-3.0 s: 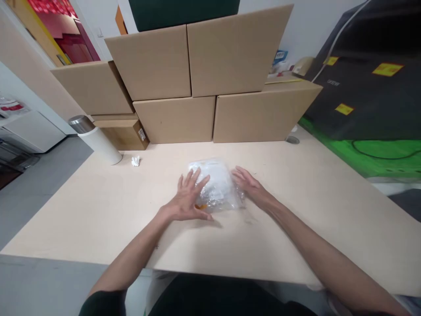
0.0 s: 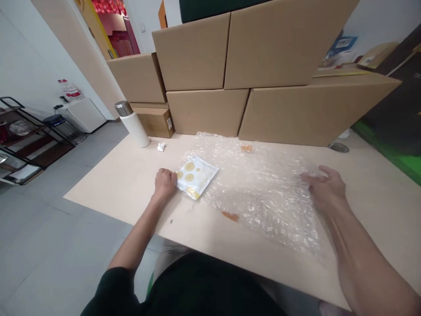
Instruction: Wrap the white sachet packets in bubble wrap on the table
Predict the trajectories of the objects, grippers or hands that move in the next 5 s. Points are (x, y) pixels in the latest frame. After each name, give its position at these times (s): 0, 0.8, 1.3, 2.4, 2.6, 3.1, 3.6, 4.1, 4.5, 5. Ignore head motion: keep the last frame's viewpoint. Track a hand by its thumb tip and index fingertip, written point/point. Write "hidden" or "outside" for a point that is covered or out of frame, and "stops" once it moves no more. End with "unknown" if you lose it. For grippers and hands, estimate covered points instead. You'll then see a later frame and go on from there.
clear bubble wrap sheet: (247, 186) (247, 182) (242, 181) (238, 178) (247, 176) (247, 170) (265, 171) (270, 171) (266, 168) (263, 206)
white sachet packet with yellow circles: (196, 176) (192, 181) (190, 181) (195, 178) (214, 174) (217, 177) (242, 183) (258, 175) (260, 178) (251, 200)
left hand: (174, 173)/(174, 178) (171, 182)/(171, 182) (170, 183)/(171, 186) (186, 175)/(189, 179) (215, 181)/(219, 183) (227, 191)/(227, 181) (240, 176)/(238, 166) (285, 202)/(287, 192) (279, 202)/(287, 193) (215, 156)/(239, 171)
right hand: (296, 170)/(318, 168) (203, 190)/(204, 181) (201, 184)/(202, 178) (199, 175)/(192, 180) (216, 170)/(209, 176) (228, 177)/(225, 184) (247, 172)/(238, 174) (293, 173)/(288, 170) (265, 164)/(271, 165) (271, 172)/(267, 169)

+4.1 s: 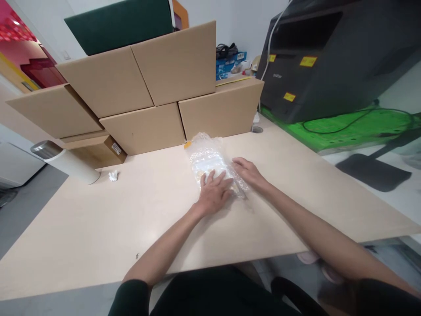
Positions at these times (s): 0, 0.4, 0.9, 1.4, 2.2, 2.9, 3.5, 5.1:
clear bubble wrap sheet: (216, 169) (211, 167) (210, 202) (196, 186) (196, 192) (196, 190) (194, 188) (197, 199)
white sachet packet with yellow circles: (212, 174) (213, 177) (202, 204) (190, 184) (190, 186) (190, 186) (188, 186) (190, 208)
left hand: (232, 191)/(233, 181) (228, 193)/(232, 183) (154, 177)/(186, 180) (180, 183)/(170, 171) (184, 207)/(175, 173) (184, 209)/(175, 173) (179, 211)/(174, 175) (174, 183)/(159, 169)
right hand: (231, 165)/(229, 163) (208, 165)/(214, 164) (201, 176)/(202, 172) (191, 169)/(192, 162) (200, 198)/(195, 168) (202, 202)/(196, 168) (201, 201)/(196, 167) (193, 190)/(189, 182)

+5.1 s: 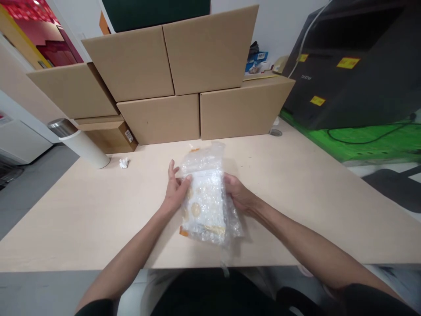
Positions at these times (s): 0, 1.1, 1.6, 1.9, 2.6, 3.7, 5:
clear bubble wrap sheet: (209, 195) (205, 184) (201, 184) (196, 183) (196, 183) (201, 183) (199, 175)
white sachet packet with yellow circles: (205, 203) (178, 196) (180, 196) (180, 196) (177, 195) (144, 198) (176, 193)
left hand: (190, 175)/(173, 160) (169, 193)/(156, 173) (133, 200)/(131, 194) (136, 211)/(136, 202) (167, 202)/(162, 191) (125, 210)/(121, 205) (165, 190)/(155, 183)
right hand: (212, 184)/(206, 176) (224, 175)/(223, 167) (226, 175)/(227, 168) (231, 169)/(232, 159) (183, 194)/(185, 184) (140, 213)/(139, 205) (175, 184)/(177, 192)

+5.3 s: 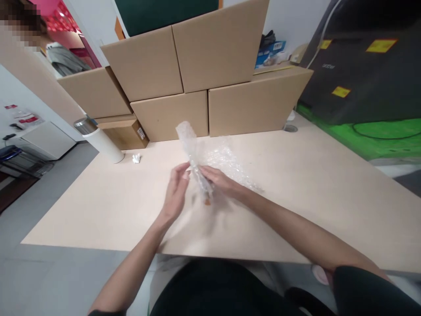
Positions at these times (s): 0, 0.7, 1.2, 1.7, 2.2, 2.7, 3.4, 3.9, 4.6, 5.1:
clear bubble wrap sheet: (212, 167) (220, 162) (224, 201) (212, 183) (210, 178) (210, 180) (212, 177) (216, 177) (217, 163) (234, 185)
white sachet packet with yellow circles: (201, 178) (223, 170) (222, 199) (207, 182) (205, 174) (206, 173) (207, 171) (207, 170) (195, 176) (197, 176)
left hand: (186, 174)/(187, 165) (236, 186)/(238, 174) (198, 165)/(208, 158) (191, 167)/(198, 166) unknown

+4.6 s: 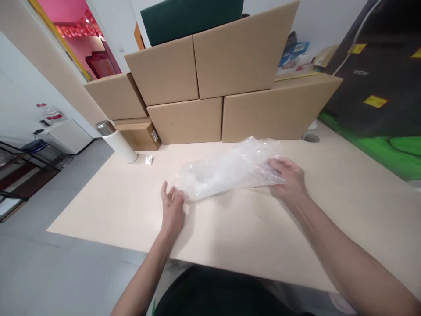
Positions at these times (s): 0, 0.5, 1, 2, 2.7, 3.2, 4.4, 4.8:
clear bubble wrap sheet: (229, 170) (246, 195) (245, 193) (233, 185) (231, 187) (233, 191) stops
white sachet packet with yellow circles: (207, 183) (209, 183) (212, 179) (187, 191) (184, 193) (184, 195) (181, 196) (180, 189)
left hand: (181, 191)/(168, 182) (223, 232)/(235, 231) (205, 198)/(206, 182) (173, 205)/(173, 200) (166, 202)/(166, 199) (167, 201)/(164, 194) (165, 203)/(156, 192) (175, 198)/(164, 181)
right hand: (267, 160)/(275, 160) (282, 161)/(287, 155) (318, 147)/(322, 145) unknown

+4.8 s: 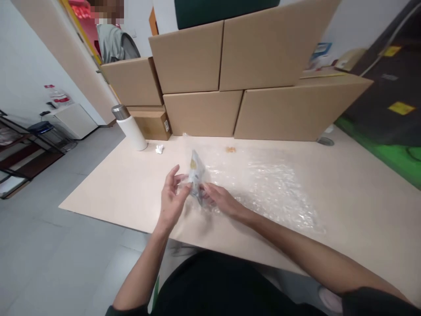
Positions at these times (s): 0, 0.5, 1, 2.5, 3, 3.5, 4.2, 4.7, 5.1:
clear bubble wrap sheet: (247, 183) (254, 180) (255, 182) (265, 193) (250, 189) (236, 182) stops
white sachet packet with yellow circles: (196, 176) (226, 184) (224, 187) (275, 203) (252, 185) (234, 176) stops
left hand: (191, 184)/(180, 167) (251, 210)/(245, 199) (210, 182)/(205, 176) (273, 181)/(269, 165) (233, 165)/(239, 163) (222, 166)/(213, 154) (226, 194)/(219, 160) stops
right hand: (204, 184)/(197, 193) (251, 193)/(244, 189) (232, 180)/(228, 184) (278, 177)/(271, 173) unknown

